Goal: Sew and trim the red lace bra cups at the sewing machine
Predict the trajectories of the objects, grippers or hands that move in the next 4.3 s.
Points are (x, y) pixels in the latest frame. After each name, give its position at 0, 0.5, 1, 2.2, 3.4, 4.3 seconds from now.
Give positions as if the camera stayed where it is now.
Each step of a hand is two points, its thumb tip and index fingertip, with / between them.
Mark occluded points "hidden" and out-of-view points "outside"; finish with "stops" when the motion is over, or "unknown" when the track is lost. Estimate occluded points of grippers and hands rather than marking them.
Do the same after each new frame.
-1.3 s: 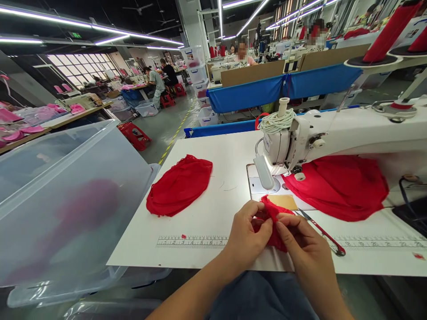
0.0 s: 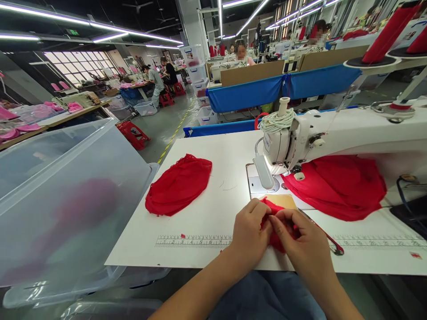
red lace bra cup: (277, 224) (278, 223) (277, 226) (274, 228) (272, 237) (251, 190)
left hand: (267, 217)/(271, 223) (260, 211)/(267, 211) (274, 208)/(268, 209) (269, 212)/(271, 226) (275, 215)/(267, 227) (269, 216)/(264, 221)
right hand: (272, 216)/(274, 223) (274, 254)/(279, 271) unknown

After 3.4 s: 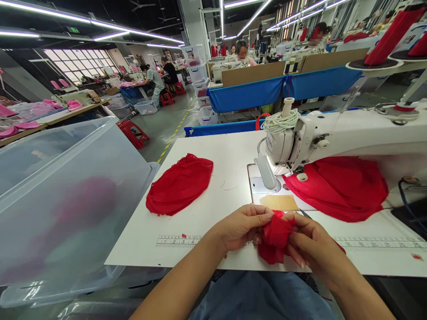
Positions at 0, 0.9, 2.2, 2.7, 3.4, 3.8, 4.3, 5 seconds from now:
red lace bra cup: (276, 236) (253, 189) (267, 189) (270, 180) (272, 179) stops
left hand: (279, 215)/(270, 227) (272, 216)/(266, 220) (267, 186)/(269, 182) unknown
right hand: (281, 236)/(281, 236) (277, 214)/(267, 217) (286, 198)/(280, 204) (286, 195)/(278, 200) (284, 187)/(279, 189) (283, 189)/(278, 196) (281, 188)/(274, 189) (281, 193)/(279, 203)

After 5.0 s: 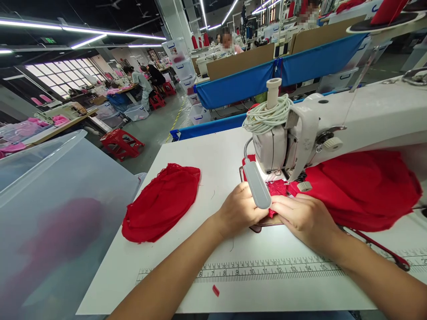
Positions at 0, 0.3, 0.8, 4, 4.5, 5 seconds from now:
left hand: (264, 205)/(257, 216) (263, 209)/(259, 219) (285, 231)/(271, 206) (257, 211)/(258, 213) (256, 209)/(261, 210) (261, 210)/(265, 208)
right hand: (280, 207)/(279, 218) (281, 206)/(274, 210) (287, 204)/(273, 202) unknown

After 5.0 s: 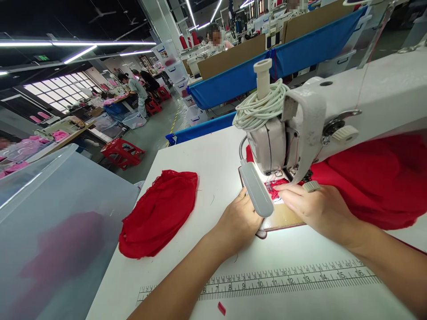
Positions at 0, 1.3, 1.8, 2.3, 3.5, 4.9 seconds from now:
left hand: (265, 213)/(270, 211) (264, 209)/(274, 202) (260, 212)/(273, 200) (261, 212)/(270, 212) (264, 210)/(274, 205) (264, 212)/(271, 215)
right hand: (301, 195)/(295, 206) (302, 194)/(287, 201) (299, 192)/(286, 199) (300, 193)/(286, 200) (289, 191)/(288, 203) (288, 189)/(290, 204)

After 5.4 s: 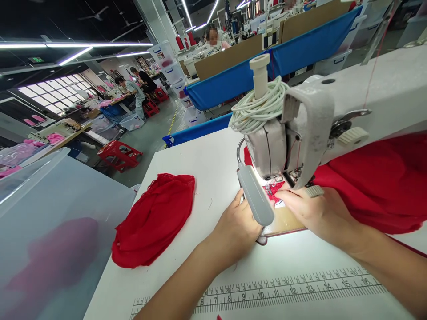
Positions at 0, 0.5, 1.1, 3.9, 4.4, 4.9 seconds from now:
right hand: (296, 195)/(293, 207) (300, 195)/(293, 206) (297, 198)/(294, 208) (282, 200)/(276, 201) (283, 199)/(277, 198) (286, 196)/(281, 199)

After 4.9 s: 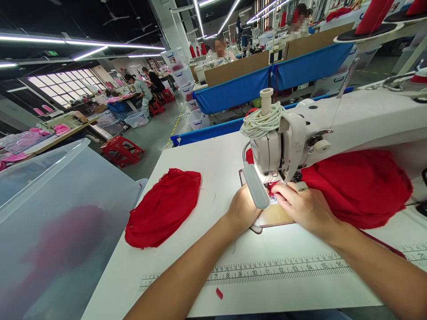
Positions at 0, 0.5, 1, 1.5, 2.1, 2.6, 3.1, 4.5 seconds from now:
left hand: (267, 196)/(268, 199) (264, 193)/(269, 197) (264, 194)/(267, 200) (268, 199)/(264, 210) (257, 214)/(269, 208) (258, 213)/(269, 201) (259, 213)/(270, 202) (259, 210)/(273, 198)
right hand: (280, 193)/(276, 196) (276, 190)/(276, 193) (283, 192)/(279, 202) (281, 194)/(276, 200) (288, 195)/(284, 204) (291, 195)/(286, 205) (288, 196)/(283, 203) (285, 193)/(279, 200)

